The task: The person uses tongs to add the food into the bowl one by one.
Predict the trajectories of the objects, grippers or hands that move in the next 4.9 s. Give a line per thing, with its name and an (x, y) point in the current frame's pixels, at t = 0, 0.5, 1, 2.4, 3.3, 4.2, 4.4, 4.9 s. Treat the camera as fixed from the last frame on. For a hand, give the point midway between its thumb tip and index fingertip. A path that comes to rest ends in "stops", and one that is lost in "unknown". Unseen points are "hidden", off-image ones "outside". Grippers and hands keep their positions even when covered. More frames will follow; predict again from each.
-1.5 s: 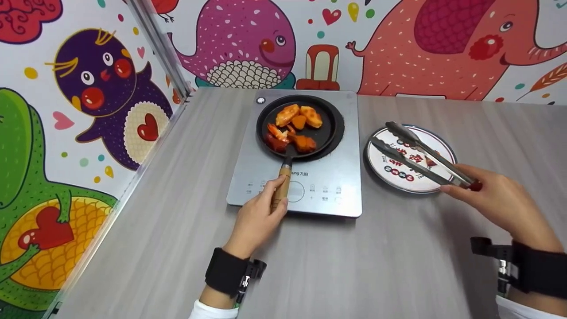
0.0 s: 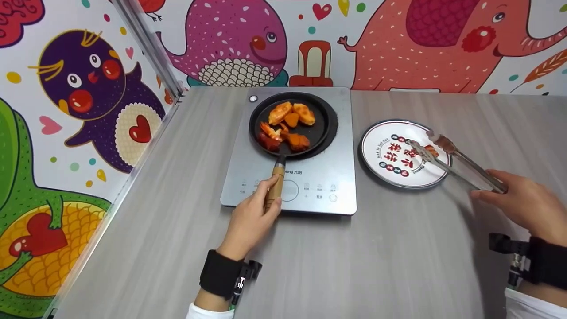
metal tongs with red end: (459, 165) (455, 166) (453, 165) (406, 153) (356, 157) (348, 155) stops
small reddish-brown meat piece: (431, 152) (430, 150) (428, 147) (363, 124) (319, 129) (313, 133) stops
right hand: (477, 187) (471, 190) (470, 186) (412, 163) (365, 168) (356, 167) stops

